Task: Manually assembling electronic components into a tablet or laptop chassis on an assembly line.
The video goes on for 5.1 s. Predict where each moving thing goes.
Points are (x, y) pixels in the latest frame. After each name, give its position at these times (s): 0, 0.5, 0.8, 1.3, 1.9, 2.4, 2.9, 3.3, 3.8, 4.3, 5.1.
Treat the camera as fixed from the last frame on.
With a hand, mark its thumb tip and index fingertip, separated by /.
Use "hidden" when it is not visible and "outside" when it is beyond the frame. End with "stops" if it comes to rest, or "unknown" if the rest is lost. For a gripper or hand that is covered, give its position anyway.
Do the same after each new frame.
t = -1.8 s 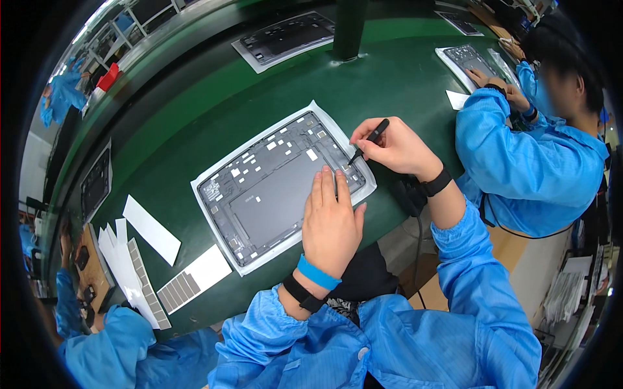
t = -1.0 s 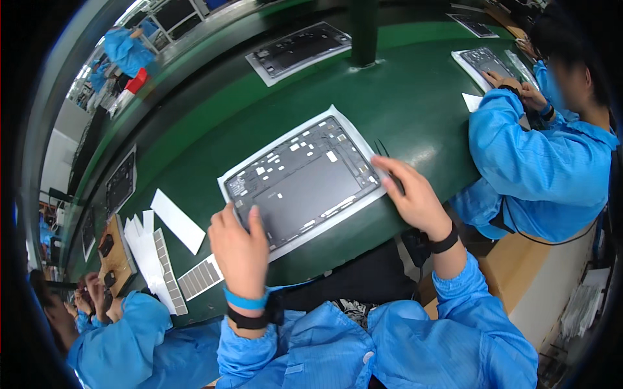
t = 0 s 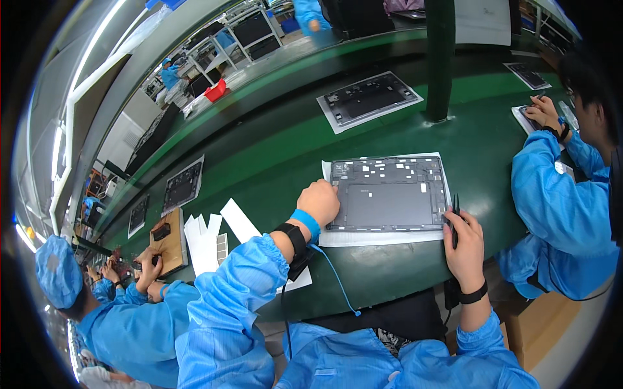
black tweezers: (456, 220) (451, 219) (453, 222) (454, 220) (468, 223) (452, 237) (313, 251) (306, 254) (349, 215) (351, 216) (293, 266)
tablet chassis on white sheet: (386, 196) (268, 163) (254, 151) (240, 153) stops
tablet chassis on white sheet: (370, 100) (370, 100) (370, 100) (363, 97) (359, 154) (383, 225) (376, 228) stops
left hand: (335, 186)/(324, 193) (224, 153)/(225, 156) (217, 151)/(214, 151) (320, 126)/(317, 129) (271, 160)/(283, 162) (307, 294)/(296, 272) (317, 295)/(304, 272) (318, 297)/(305, 276) (327, 263)/(312, 244) (341, 256)/(321, 233) (313, 304)/(294, 282)
right hand: (448, 229)/(449, 214) (443, 233)/(447, 216) (445, 234)/(449, 217) (447, 233)/(449, 217) (449, 235)/(454, 212) (448, 238)/(445, 218) (301, 253)/(305, 256) (296, 253)/(294, 249) (340, 211)/(338, 208) (340, 214)/(342, 217) (283, 267)/(287, 267)

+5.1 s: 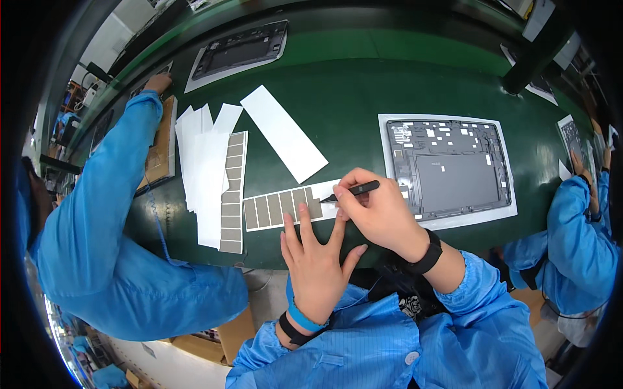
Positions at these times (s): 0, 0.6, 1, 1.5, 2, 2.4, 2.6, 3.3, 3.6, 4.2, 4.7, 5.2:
black tweezers: (350, 192) (442, 190) (439, 193) (438, 193) (378, 191) (364, 192) (462, 166) (519, 176) (521, 175) (524, 196) (509, 205) (507, 202)
tablet chassis on white sheet: (448, 167) (448, 167) (448, 167) (448, 167) (448, 167) (448, 167) (448, 167) (448, 167) (448, 167) (448, 167) (445, 164) (341, 32)
left hand: (358, 246)/(339, 214) (386, 228)/(371, 196) (397, 227)/(383, 194) (416, 231)/(399, 195) (344, 242)/(327, 209) (356, 251)/(335, 211) (350, 239)/(324, 209) (484, 217)/(487, 183) (487, 217)/(489, 182) (493, 210)/(492, 172) (385, 157)/(371, 159) (280, 22)/(280, 20)
right hand: (338, 190)/(338, 192) (436, 180)/(427, 173) (429, 185)/(422, 182) (439, 183)/(431, 185) (367, 184)/(366, 192) (351, 186)/(343, 178) (456, 156)/(446, 146) (515, 172)/(509, 169) (516, 172)/(511, 171) (523, 184)/(515, 173) (503, 204)/(506, 192) (500, 204)/(504, 193)

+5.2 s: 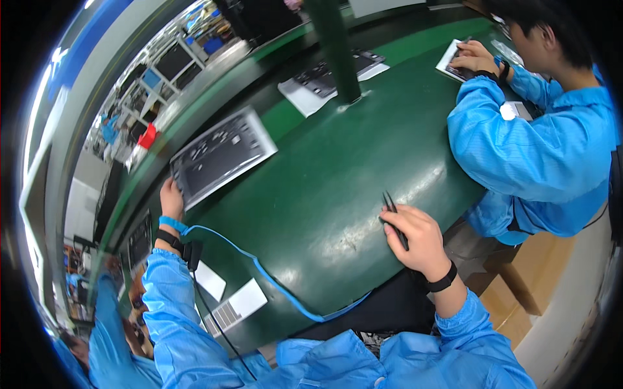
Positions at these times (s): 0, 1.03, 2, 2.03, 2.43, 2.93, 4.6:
black tweezers: (395, 221) (395, 225) (392, 216) (394, 218) (365, 250) (258, 295) (298, 211)
tablet chassis on white sheet: (219, 156) (196, 175) stops
tablet chassis on white sheet: (329, 78) (319, 91) (314, 234) (318, 232) (303, 245) stops
left hand: (174, 182)/(175, 177) (281, 111)/(277, 112) (269, 266)/(251, 251) (271, 269)/(243, 253) (272, 316)/(250, 295) (291, 322)/(265, 301) (302, 268)/(267, 250)
right hand: (389, 228)/(385, 216) (391, 234)/(387, 218) (389, 232)/(380, 211) (390, 233)/(381, 213) (377, 245)/(352, 235) (250, 298)/(256, 297) (286, 209)/(288, 218)

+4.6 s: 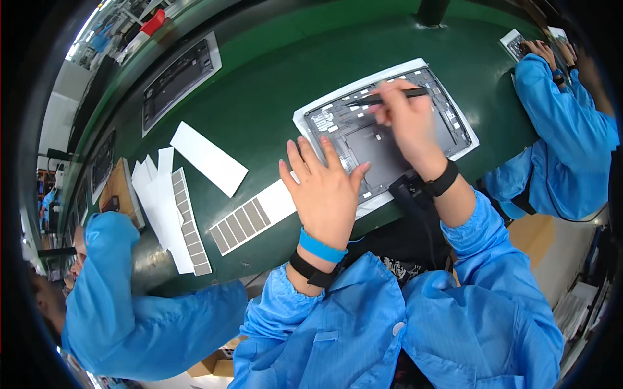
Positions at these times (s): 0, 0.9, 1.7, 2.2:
black tweezers: (387, 97) hidden (386, 165) (387, 167)
left hand: (359, 167)/(323, 137) (320, 223)/(289, 197) (333, 204)/(326, 182) (343, 205)/(333, 177)
right hand: (375, 90)/(369, 102) (294, 161)/(285, 157) (374, 162)/(368, 162) (375, 165)/(369, 164)

